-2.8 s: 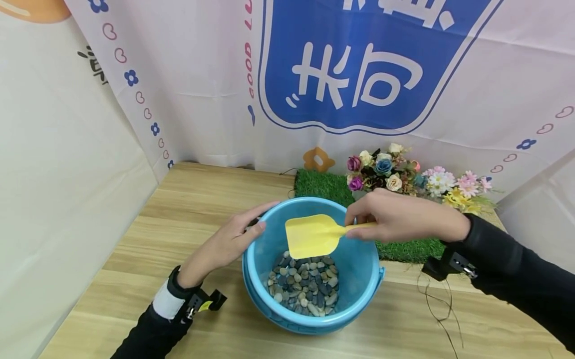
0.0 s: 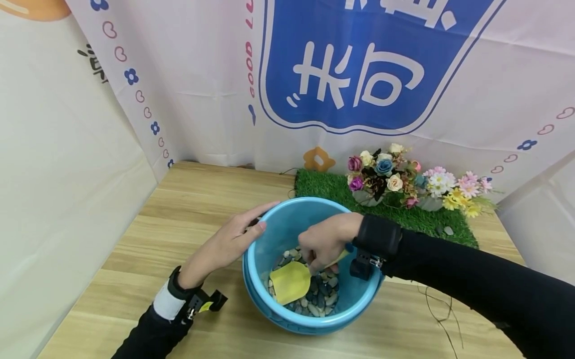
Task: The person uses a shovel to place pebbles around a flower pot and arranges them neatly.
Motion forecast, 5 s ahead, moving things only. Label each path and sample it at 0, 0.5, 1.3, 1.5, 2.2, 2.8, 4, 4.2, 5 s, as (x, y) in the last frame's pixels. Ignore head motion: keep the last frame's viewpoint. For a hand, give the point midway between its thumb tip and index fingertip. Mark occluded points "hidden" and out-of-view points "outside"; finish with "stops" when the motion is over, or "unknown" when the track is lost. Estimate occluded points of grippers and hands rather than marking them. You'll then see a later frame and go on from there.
yellow plastic shovel: (292, 281) (293, 286) (295, 286) (297, 286) (301, 285) (304, 284) (293, 270) (297, 278) (304, 290)
right hand: (311, 274) (314, 272) (311, 259) (312, 258) (318, 253) (321, 248) (306, 251) (309, 256) (317, 268)

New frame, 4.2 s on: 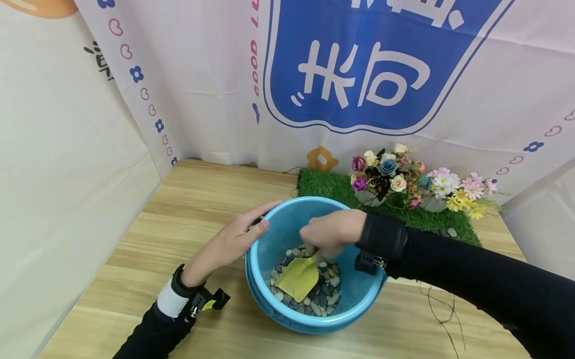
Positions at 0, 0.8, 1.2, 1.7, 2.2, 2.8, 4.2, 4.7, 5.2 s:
yellow plastic shovel: (299, 277) (307, 289) (307, 291) (307, 288) stops
right hand: (312, 255) (319, 268) (313, 267) (318, 258) (322, 254) (329, 248) (327, 241) (325, 242) (318, 248)

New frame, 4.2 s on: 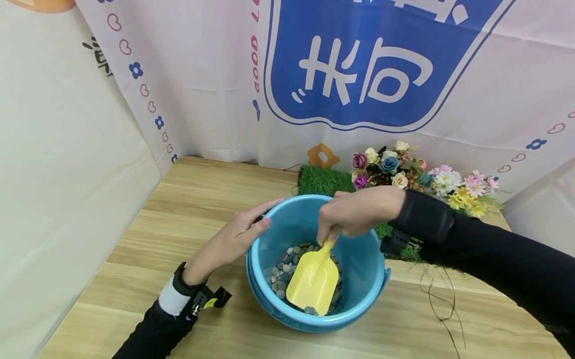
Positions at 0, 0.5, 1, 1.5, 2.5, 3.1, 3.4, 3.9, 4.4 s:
right hand: (328, 239) (325, 240) (319, 246) (325, 245) (321, 245) stops

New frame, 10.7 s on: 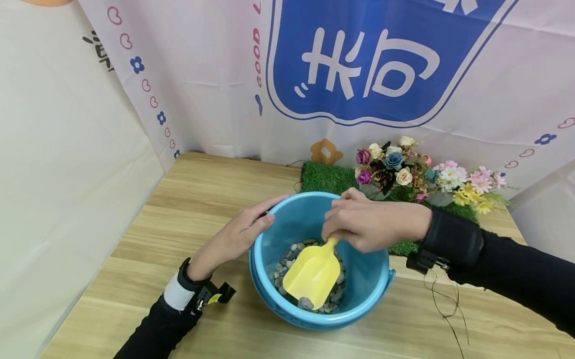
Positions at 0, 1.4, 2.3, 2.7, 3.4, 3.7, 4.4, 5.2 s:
yellow plastic shovel: (313, 275) (310, 278) (309, 277) (309, 279) (311, 277) (312, 274) (350, 241) (433, 223)
gray pebble: (305, 303) (305, 306) (302, 305) (305, 306) (302, 303) (302, 300) (338, 263) (417, 230)
right hand: (323, 241) (320, 241) (318, 244) (319, 241) (323, 243) (322, 242) (362, 220) (447, 217)

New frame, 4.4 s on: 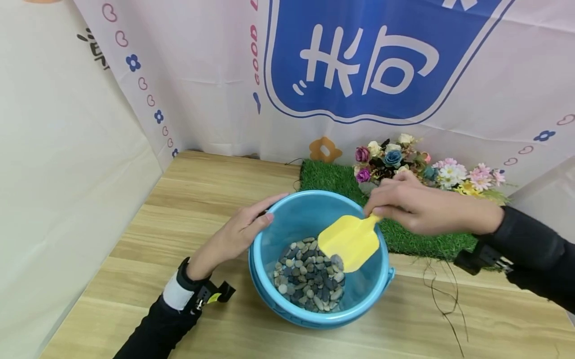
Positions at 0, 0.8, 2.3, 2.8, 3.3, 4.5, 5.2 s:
yellow plastic shovel: (349, 240) (433, 221) (469, 225) (469, 225) (469, 225) (386, 203) (319, 245)
gray pebble: (337, 262) (416, 228) (450, 222) (425, 222) (425, 222) hidden hidden
right hand: (361, 219) (446, 215) (490, 230) unknown

